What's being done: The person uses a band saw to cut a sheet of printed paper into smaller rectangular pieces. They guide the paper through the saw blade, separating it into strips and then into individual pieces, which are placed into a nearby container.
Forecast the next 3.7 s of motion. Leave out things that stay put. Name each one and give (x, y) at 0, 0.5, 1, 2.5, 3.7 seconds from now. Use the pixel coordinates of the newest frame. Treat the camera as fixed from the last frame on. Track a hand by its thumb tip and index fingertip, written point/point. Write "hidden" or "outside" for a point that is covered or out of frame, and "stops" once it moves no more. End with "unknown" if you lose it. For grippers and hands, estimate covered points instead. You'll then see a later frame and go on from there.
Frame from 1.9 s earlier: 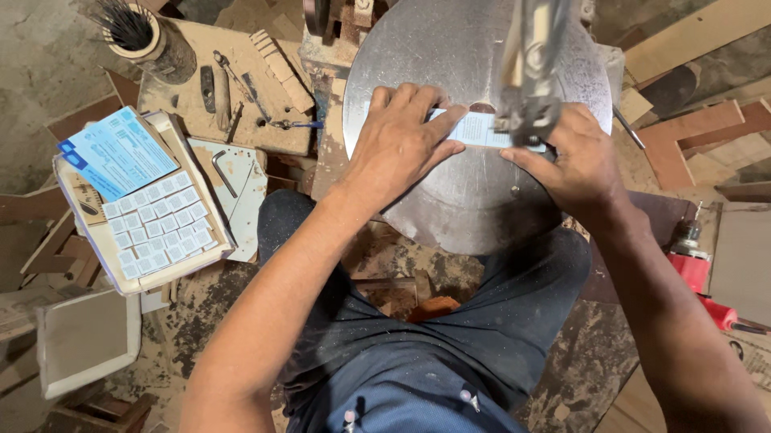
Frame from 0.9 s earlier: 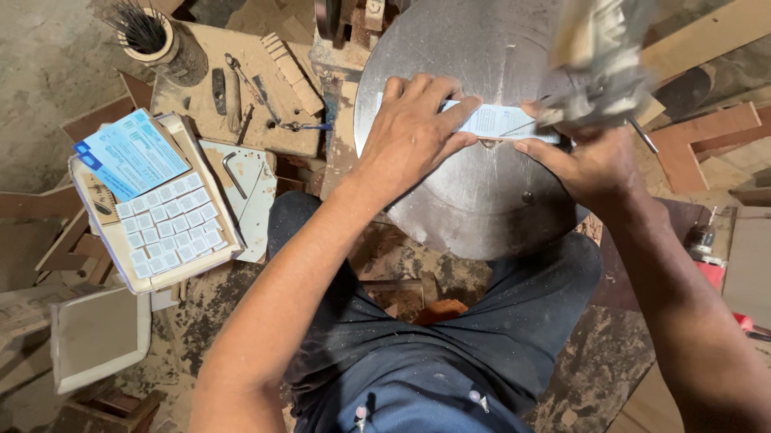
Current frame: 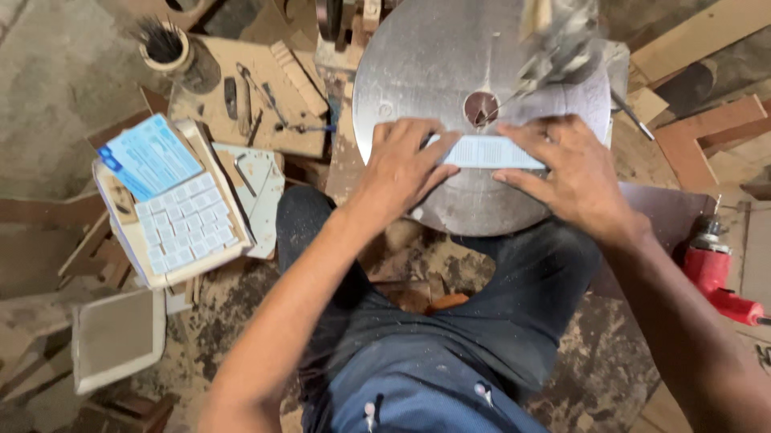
printed paper strip on wood backing: (488, 152) (484, 144) (483, 141) (485, 138) (482, 129)
left hand: (457, 171)/(458, 134) (456, 163)/(457, 124) (456, 162)/(457, 121) (456, 154)/(458, 112) (460, 148)/(460, 106)
right hand: (503, 177)/(504, 137) (501, 168)/(503, 132) (501, 165)/(504, 129) (502, 159)/(514, 137) (508, 151)/(519, 142)

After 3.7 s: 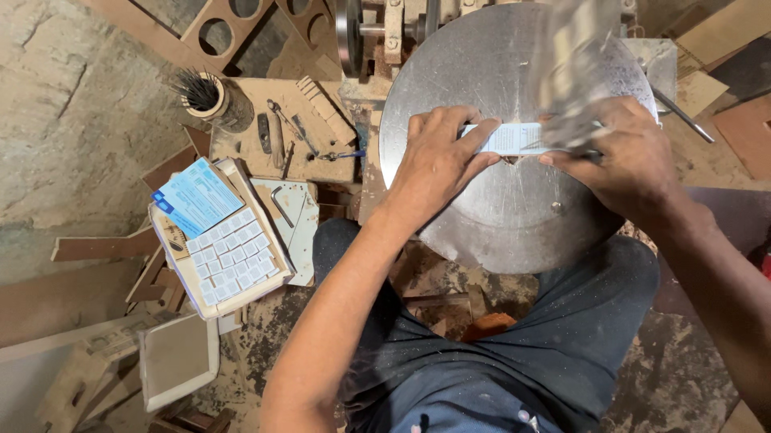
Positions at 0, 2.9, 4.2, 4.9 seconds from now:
printed paper strip on wood backing: (518, 138) (536, 127) (478, 219) (509, 153)
left hand: (499, 165)/(498, 123) (262, 238)/(257, 220) (486, 249)/(477, 209) (505, 173)/(510, 132)

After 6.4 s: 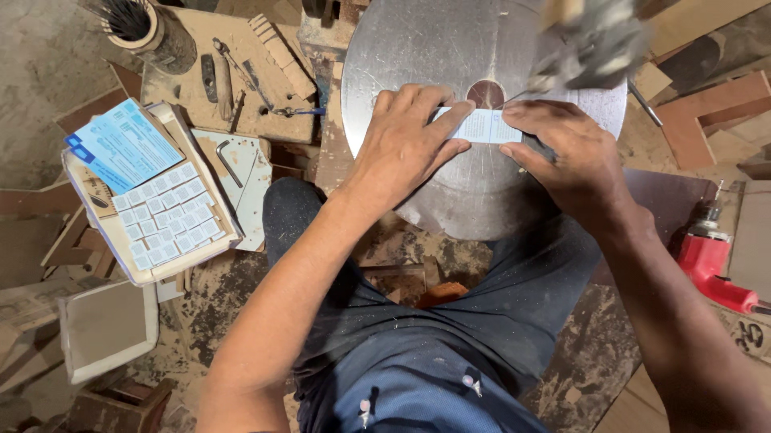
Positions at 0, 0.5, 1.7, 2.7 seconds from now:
left hand: (467, 150)/(469, 103) (467, 147)/(467, 100) (467, 140)/(467, 92) (469, 136)/(467, 87)

